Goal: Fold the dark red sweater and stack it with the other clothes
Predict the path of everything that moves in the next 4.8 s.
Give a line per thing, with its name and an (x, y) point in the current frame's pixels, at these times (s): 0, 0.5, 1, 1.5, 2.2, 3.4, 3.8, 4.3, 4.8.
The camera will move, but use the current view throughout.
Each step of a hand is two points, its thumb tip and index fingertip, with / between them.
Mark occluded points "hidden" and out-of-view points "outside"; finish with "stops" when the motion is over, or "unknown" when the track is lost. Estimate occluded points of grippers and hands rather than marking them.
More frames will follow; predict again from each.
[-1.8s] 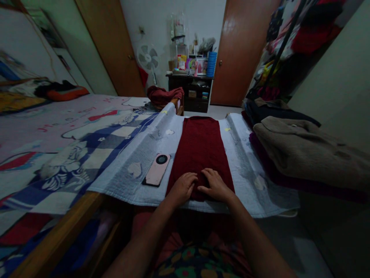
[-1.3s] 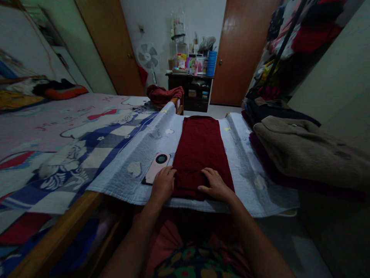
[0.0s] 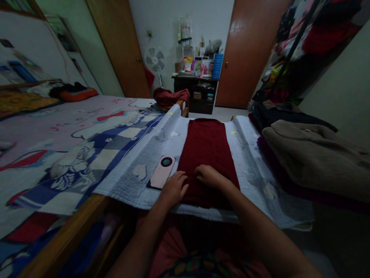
left hand: (186, 185)/(189, 179) (185, 186)/(188, 179) (185, 176)/(186, 177) (184, 179)/(187, 177) (183, 179)/(187, 177) (184, 178)/(187, 177) (185, 178)/(188, 176) (192, 182)/(195, 178) (199, 184)/(204, 181)
right hand: (199, 175)/(196, 176) (186, 165)/(184, 164) (184, 165)/(182, 155) (182, 162)/(183, 152) (180, 165)/(182, 150) (191, 173)/(196, 165) (199, 169)/(196, 167) (202, 178)/(198, 166) (212, 176)/(208, 172)

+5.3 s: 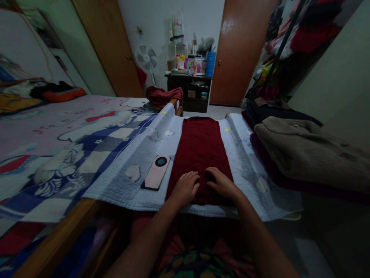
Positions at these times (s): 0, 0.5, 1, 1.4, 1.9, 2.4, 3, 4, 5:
left hand: (198, 185)/(201, 178) (200, 189)/(200, 183) (195, 187)/(197, 183) (198, 190)/(197, 190) (192, 188)/(195, 184) (188, 180)/(190, 180) (185, 184)/(188, 178) (184, 179)/(188, 177) (183, 186)/(188, 181)
right hand: (209, 183)/(204, 171) (210, 190)/(203, 175) (206, 191)/(202, 184) (200, 192)/(200, 190) (201, 185)/(201, 188) (201, 184)/(201, 186) (202, 184)/(201, 183) (202, 184)/(201, 180) (200, 185)/(201, 186)

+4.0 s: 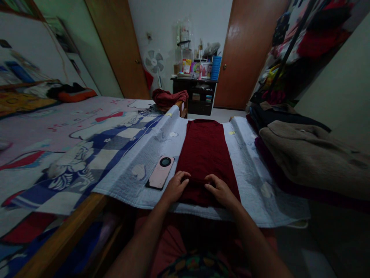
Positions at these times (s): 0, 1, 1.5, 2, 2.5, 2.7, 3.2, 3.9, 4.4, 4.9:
left hand: (188, 180)/(191, 178) (186, 186)/(191, 182) (189, 182)/(191, 181) (189, 180)/(191, 182) (190, 177)/(190, 182) (190, 177)/(191, 182) (188, 185)/(190, 177) (185, 178)/(190, 176) (186, 182)/(189, 181) (192, 187)/(191, 187)
right hand: (205, 185)/(204, 181) (203, 187)/(205, 188) (207, 190)/(205, 189) (207, 188)/(205, 189) (204, 192)/(204, 189) (204, 192)/(204, 188) (205, 184)/(204, 185) (207, 186)/(206, 187) (207, 190)/(205, 187) (204, 193)/(204, 189)

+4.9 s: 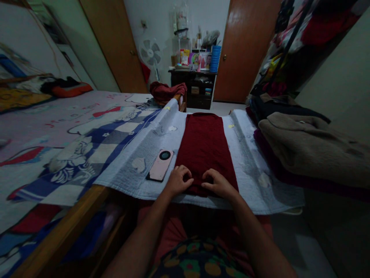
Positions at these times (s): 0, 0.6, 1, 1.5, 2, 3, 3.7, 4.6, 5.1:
left hand: (191, 179)/(191, 178) (205, 180)/(206, 169) (205, 180)/(208, 171) (215, 184)/(218, 181) (214, 186)/(217, 183) (224, 160)/(227, 155) (227, 165)/(227, 155) (225, 157)/(227, 150) (226, 158)/(228, 150)
right hand: (203, 184)/(203, 180) (211, 171)/(210, 161) (210, 173)/(209, 162) (220, 166)/(215, 158) (219, 162)/(219, 153) (227, 179)/(223, 173) (231, 178)/(229, 181) (230, 177)/(226, 173) (230, 177)/(231, 180)

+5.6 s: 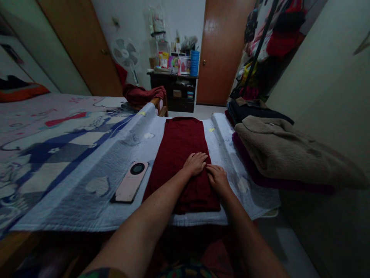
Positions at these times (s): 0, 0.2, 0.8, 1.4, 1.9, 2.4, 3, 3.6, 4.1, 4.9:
left hand: (206, 163)/(208, 156) (206, 163)/(208, 156) (206, 163)/(208, 156) (206, 163)/(208, 156) (208, 164)/(208, 155) (205, 162)/(206, 156) (207, 164)/(208, 157) (206, 164)/(209, 158) (207, 164)/(209, 158) (205, 190)/(207, 181)
right hand: (209, 173)/(204, 167) (210, 178)/(205, 172) (211, 188)/(209, 189) (211, 174)/(205, 169) (211, 189)/(209, 190) (210, 172)/(204, 166) (212, 196)/(208, 191) (211, 172)/(206, 165) (216, 194)/(211, 185) (216, 186)/(208, 179)

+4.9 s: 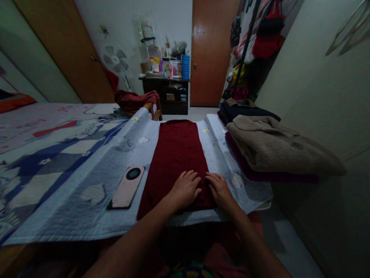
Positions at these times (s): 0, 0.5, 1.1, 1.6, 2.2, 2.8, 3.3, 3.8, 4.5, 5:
left hand: (201, 190)/(203, 181) (199, 195)/(201, 187) (180, 192)/(179, 177) unknown
right hand: (211, 185)/(203, 179) (200, 171)/(198, 162) (181, 161)/(176, 159) (178, 157)/(177, 157) (198, 149)/(197, 152) (198, 158)/(197, 150) (184, 159)/(184, 152) (177, 160)/(180, 151) (162, 163)/(158, 159) (154, 166)/(154, 158)

